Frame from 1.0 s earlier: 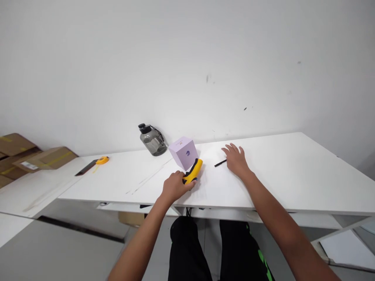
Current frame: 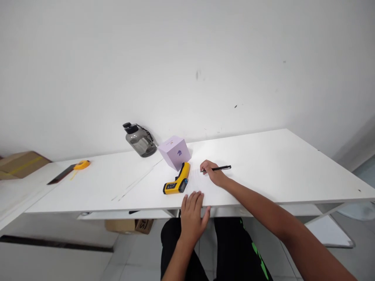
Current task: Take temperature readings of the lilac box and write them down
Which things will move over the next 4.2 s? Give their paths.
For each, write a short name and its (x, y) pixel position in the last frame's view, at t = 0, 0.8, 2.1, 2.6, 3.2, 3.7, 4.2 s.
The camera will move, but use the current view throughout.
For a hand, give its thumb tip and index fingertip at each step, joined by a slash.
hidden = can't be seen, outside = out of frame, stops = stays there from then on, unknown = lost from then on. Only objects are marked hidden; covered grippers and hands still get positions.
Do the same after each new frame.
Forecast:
black pen: (217, 169) (205, 173) (205, 172) (205, 171) (210, 162) (205, 162) (207, 160)
left hand: (204, 203)/(203, 192) (207, 205)/(206, 196) (206, 205)/(205, 196) (205, 204)/(204, 195) (206, 205)/(204, 194) (189, 201)/(182, 188) (182, 188)/(167, 181)
right hand: (202, 162)/(202, 172) (195, 176)/(202, 182) (197, 175)/(204, 180) (197, 174)/(203, 180) (200, 162)/(203, 169) (216, 161)/(212, 157) (216, 158)/(216, 156)

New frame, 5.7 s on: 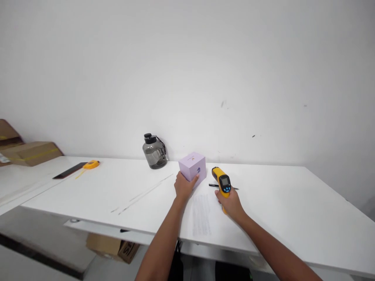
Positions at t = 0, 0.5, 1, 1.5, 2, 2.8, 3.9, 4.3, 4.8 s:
lilac box: (193, 168) (200, 173) (202, 174) (204, 175) (204, 175) (204, 174) (192, 168) stops
yellow infrared thermometer: (223, 183) (216, 187) (216, 186) (215, 186) (215, 185) (214, 186) (226, 177) stops
left hand: (196, 175)/(185, 173) (199, 177)/(194, 175) (201, 179)/(192, 174) (200, 178)/(194, 173) (200, 178)/(194, 174) (199, 178)/(194, 174) (195, 176)/(181, 172) stops
right hand: (215, 189)/(220, 190) (212, 197)/(215, 195) (211, 196)/(215, 195) (211, 196)/(216, 196) (211, 195)/(215, 195) (210, 196)/(214, 194) (222, 184)/(224, 181) stops

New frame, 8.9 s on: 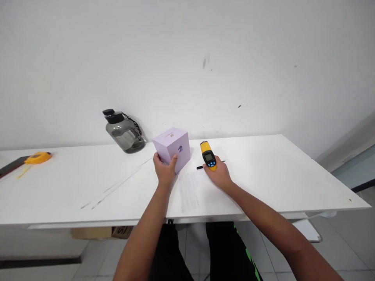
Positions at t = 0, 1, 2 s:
yellow infrared thermometer: (208, 155) (208, 155) (222, 148)
right hand: (204, 165)/(206, 158) (205, 165)/(207, 158) (225, 155)/(223, 149)

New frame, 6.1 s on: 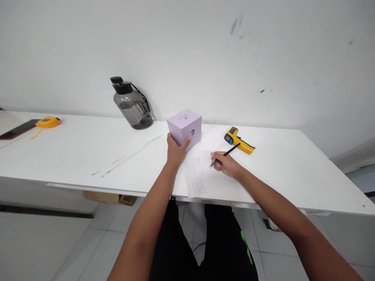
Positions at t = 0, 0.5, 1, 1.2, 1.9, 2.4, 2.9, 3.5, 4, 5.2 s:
lilac box: hidden hidden (184, 129) (183, 129) (183, 130) (189, 135) (196, 137) (196, 137) (195, 136) (188, 132)
yellow infrared thermometer: (237, 140) (237, 140) (237, 140) (237, 140) (237, 120) (214, 149) (213, 150) (212, 150) (213, 149) (227, 139)
black pen: (225, 155) (215, 170) (201, 170) stops
right hand: (208, 153)/(212, 163) (206, 161)/(202, 159) (211, 159)/(201, 150) (223, 149)/(216, 138) (234, 137)/(240, 125) (205, 161)/(211, 157) (203, 160)/(210, 159) (204, 159)/(209, 159) (205, 157)/(210, 156) (218, 145)/(223, 146)

